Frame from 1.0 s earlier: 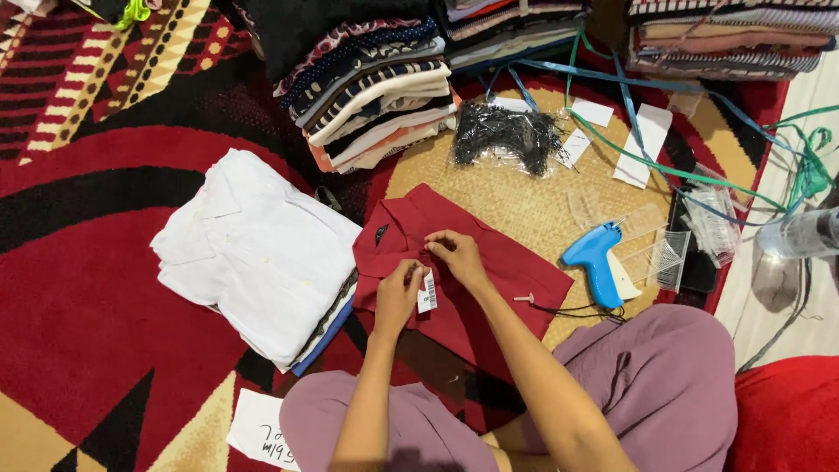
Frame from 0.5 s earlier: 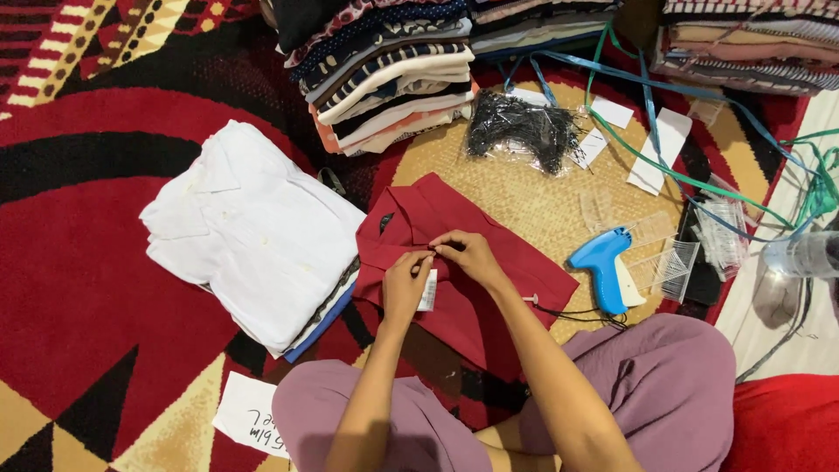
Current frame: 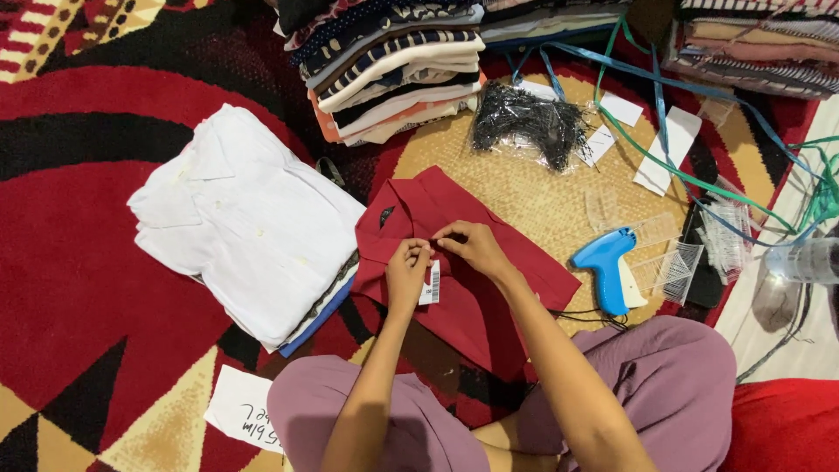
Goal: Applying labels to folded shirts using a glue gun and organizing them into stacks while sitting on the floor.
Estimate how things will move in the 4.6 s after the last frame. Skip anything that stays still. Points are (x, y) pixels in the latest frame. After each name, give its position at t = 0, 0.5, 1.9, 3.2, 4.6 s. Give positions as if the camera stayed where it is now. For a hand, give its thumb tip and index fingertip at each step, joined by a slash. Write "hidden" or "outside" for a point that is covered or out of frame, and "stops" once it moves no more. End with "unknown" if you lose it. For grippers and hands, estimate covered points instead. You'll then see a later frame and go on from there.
white barcode hang tag: (430, 282) (429, 280) (434, 282) (429, 286) (452, 285)
left hand: (426, 249)/(428, 245) (428, 244)/(430, 239) (433, 250)/(435, 248) (411, 278)/(406, 255) (423, 299)/(406, 278)
right hand: (436, 243)/(432, 236) (435, 243)/(433, 235) (437, 247)/(440, 246) (440, 296)/(444, 300) (585, 265)/(596, 248)

